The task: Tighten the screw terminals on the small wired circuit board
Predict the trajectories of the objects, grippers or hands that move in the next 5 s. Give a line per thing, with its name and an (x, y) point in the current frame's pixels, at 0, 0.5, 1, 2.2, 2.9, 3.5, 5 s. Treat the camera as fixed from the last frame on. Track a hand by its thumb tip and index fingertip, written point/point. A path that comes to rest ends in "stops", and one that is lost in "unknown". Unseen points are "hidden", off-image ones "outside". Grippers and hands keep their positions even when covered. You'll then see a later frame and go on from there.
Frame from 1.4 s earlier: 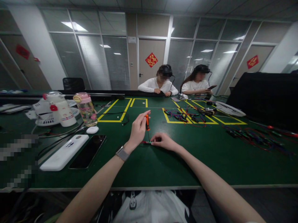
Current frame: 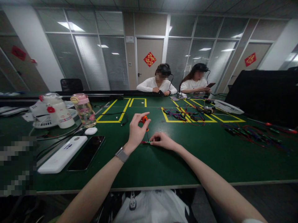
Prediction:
left hand: (149, 120)/(149, 114) (144, 118)/(148, 110) (146, 118)/(149, 110) (142, 117)/(147, 110) (145, 118)/(149, 111) (148, 119)/(149, 112) (144, 118)/(148, 110)

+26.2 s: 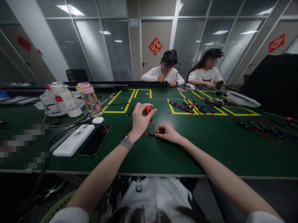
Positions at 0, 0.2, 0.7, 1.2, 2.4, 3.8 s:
left hand: (155, 109)/(153, 106) (152, 108)/(156, 101) stops

